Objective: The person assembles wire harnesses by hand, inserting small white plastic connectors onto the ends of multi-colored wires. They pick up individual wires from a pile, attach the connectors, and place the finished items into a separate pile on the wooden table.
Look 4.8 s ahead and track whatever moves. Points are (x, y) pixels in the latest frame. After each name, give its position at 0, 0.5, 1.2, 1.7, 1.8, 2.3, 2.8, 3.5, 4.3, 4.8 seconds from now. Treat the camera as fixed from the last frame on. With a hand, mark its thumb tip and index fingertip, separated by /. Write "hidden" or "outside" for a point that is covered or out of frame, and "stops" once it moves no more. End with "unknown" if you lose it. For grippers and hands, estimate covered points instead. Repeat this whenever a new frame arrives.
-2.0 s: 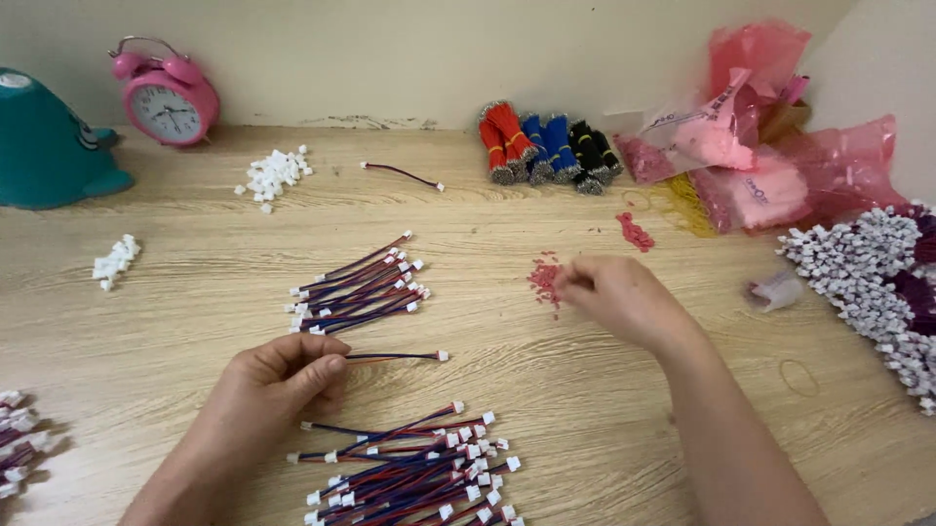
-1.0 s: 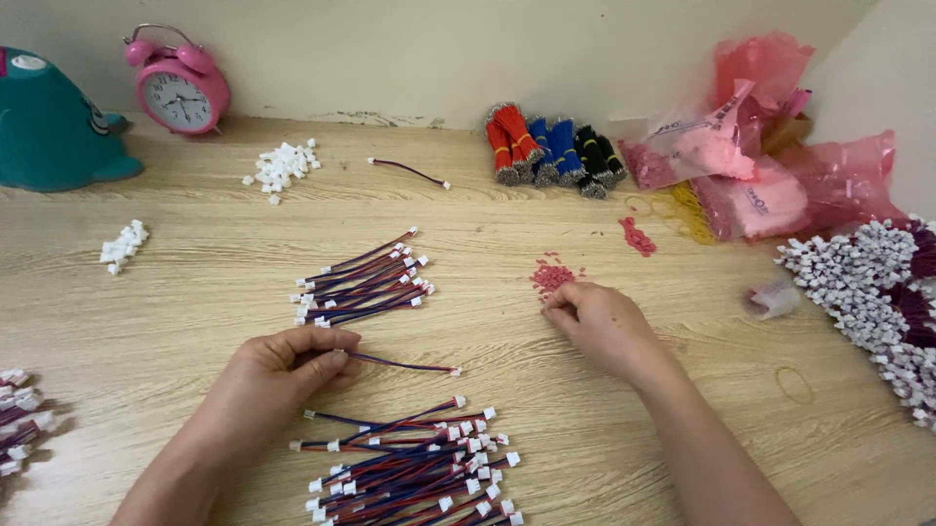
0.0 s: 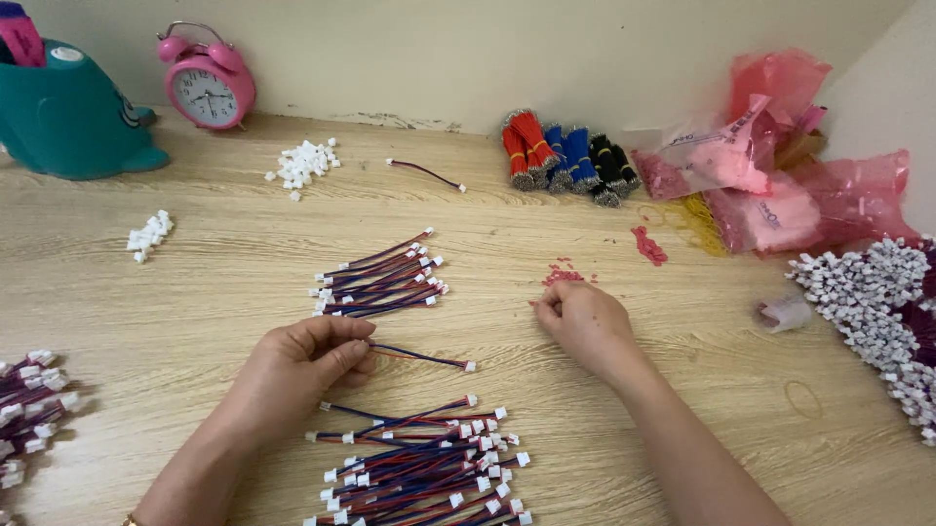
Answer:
red-blue-black wire harness with white connectors: (414, 354) (414, 356) (387, 330) (371, 321) (379, 321) (397, 329) (405, 330) stops
left hand: (361, 347)/(371, 333) (363, 347)/(373, 336) (358, 329)/(361, 319) (345, 321)/(345, 300) (347, 322)/(349, 298) (360, 329)/(355, 299) stops
right hand: (543, 306)/(547, 316) (531, 301)/(535, 306) (414, 327)/(398, 313) (377, 326)/(366, 314) (372, 325)/(358, 317) (365, 333)/(361, 329) stops

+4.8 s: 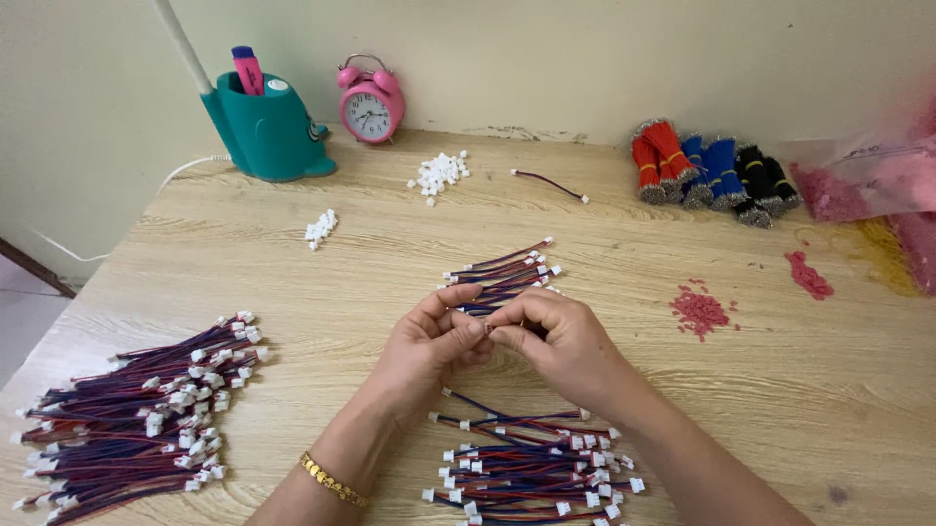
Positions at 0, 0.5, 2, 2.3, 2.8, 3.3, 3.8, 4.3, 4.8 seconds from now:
red-blue-black wire harness with white connectors: (529, 329) (532, 330) (493, 325) (495, 324) (496, 329) (494, 328) (495, 331) (528, 330) (528, 334)

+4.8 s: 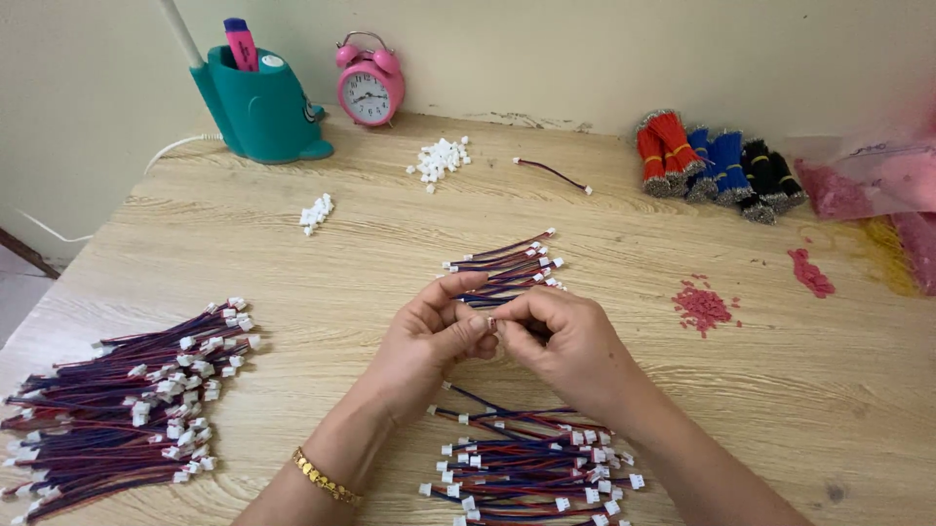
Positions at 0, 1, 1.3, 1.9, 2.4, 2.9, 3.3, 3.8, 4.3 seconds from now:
left hand: (484, 318)/(483, 280) (487, 317)/(486, 282) (487, 317)/(488, 281) (488, 320)/(489, 282) (493, 326)/(498, 295) (495, 334)/(499, 293) stops
right hand: (501, 326)/(493, 324) (498, 328)/(493, 320) (498, 326)/(492, 322) (506, 327)/(494, 328) (503, 332)/(496, 328) (510, 338)/(501, 338) (503, 338)/(497, 337) (514, 335)/(505, 341) (508, 347)/(501, 342)

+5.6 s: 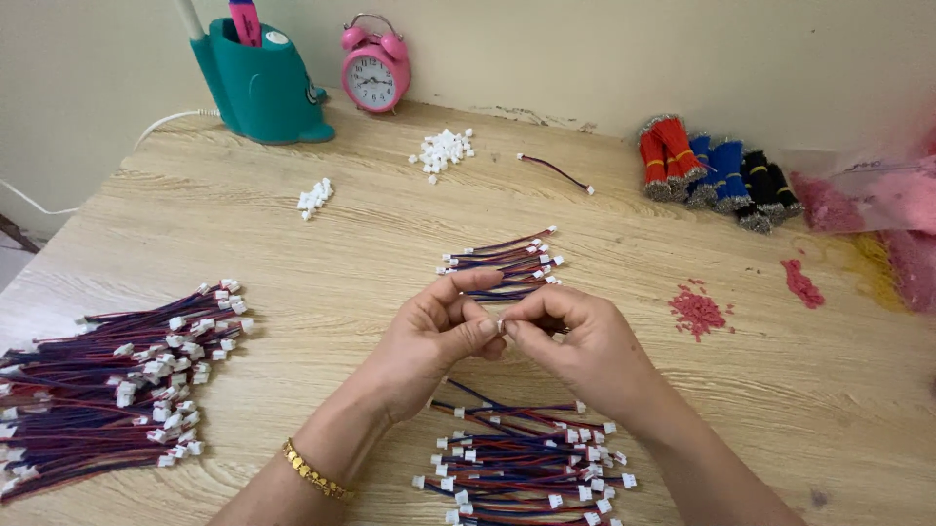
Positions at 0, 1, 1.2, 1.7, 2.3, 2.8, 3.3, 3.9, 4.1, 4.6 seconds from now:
red-blue-black wire harness with white connectors: (532, 327) (530, 307) stops
red-blue-black wire harness with white connectors: (521, 409) (516, 405) (533, 364) (525, 337) (543, 352) stops
left hand: (498, 323)/(497, 277) (474, 300)/(473, 280) (475, 292)/(489, 290) (496, 329)/(504, 314) (494, 335)/(504, 328) stops
right hand: (509, 331)/(502, 321) (526, 410)/(545, 404) (550, 374)/(561, 372) (534, 363)/(533, 351) (701, 309)/(683, 318) (672, 310)/(662, 312) (685, 311)/(683, 334) (679, 291)/(681, 314) (667, 296)/(665, 307) (646, 306)/(647, 310)

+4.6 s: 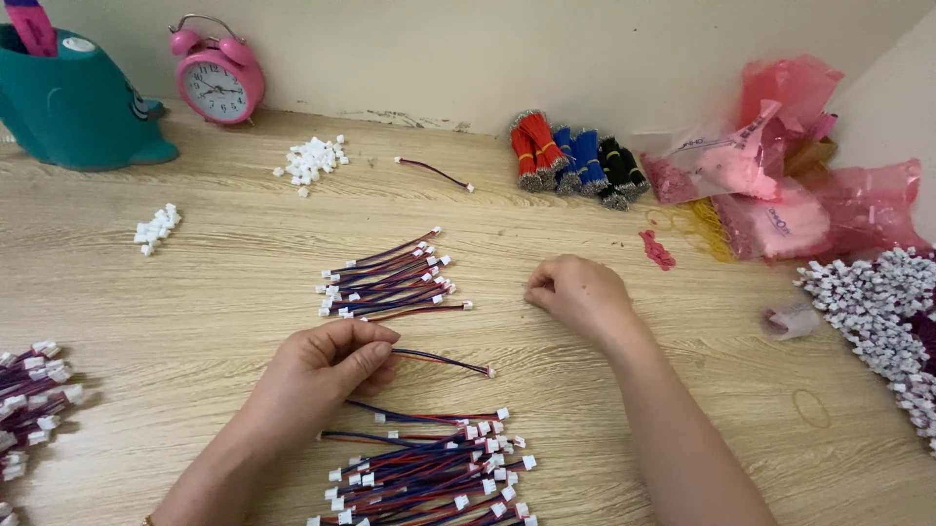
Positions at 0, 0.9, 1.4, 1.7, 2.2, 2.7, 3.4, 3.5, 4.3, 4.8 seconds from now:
red-blue-black wire harness with white connectors: (433, 357) (435, 357) (435, 356) (435, 356) (435, 351) (395, 331) (402, 329) (404, 326) (414, 333) (412, 334)
left hand: (385, 349)/(394, 344) (384, 349)/(395, 343) (385, 348)/(396, 343) (385, 349)/(396, 344) (384, 342)/(393, 330) (376, 329)/(378, 316) (375, 329)/(369, 308) stops
right hand: (528, 294)/(531, 298) (558, 274)/(558, 285) (552, 270)/(559, 285) (546, 287)/(551, 293) (523, 279)/(532, 280) (406, 340)/(392, 324) (379, 333)/(370, 329) (382, 336)/(371, 322) (381, 337)/(377, 332) (377, 338)/(371, 332)

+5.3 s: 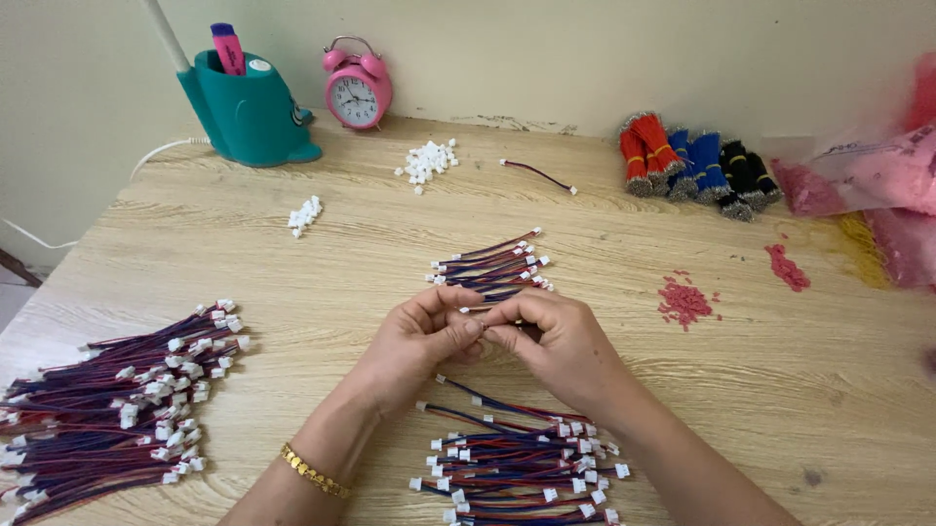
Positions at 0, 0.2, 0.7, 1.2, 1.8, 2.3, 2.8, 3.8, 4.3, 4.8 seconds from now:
red-blue-black wire harness with white connectors: (502, 406) (502, 406) (502, 406) (502, 406) (502, 406) (502, 406) (502, 406) (529, 354) (521, 350) (522, 349)
left hand: (480, 325)/(479, 302) (486, 328)/(486, 305) (481, 328)/(479, 299) (493, 350)/(497, 316) (478, 323)/(478, 290) (482, 323)/(481, 291) (480, 317)/(478, 285) (479, 334)/(489, 333) (479, 329)/(483, 337) (476, 326)/(486, 330)
right hand: (487, 331)/(485, 325) (490, 333)/(488, 329) (491, 328)/(486, 326) (495, 345)/(494, 348) (493, 325)/(486, 320) (494, 328)/(482, 320) (496, 324)/(481, 316) (553, 332)/(552, 348) (687, 324)/(668, 322) (669, 318)/(664, 316)

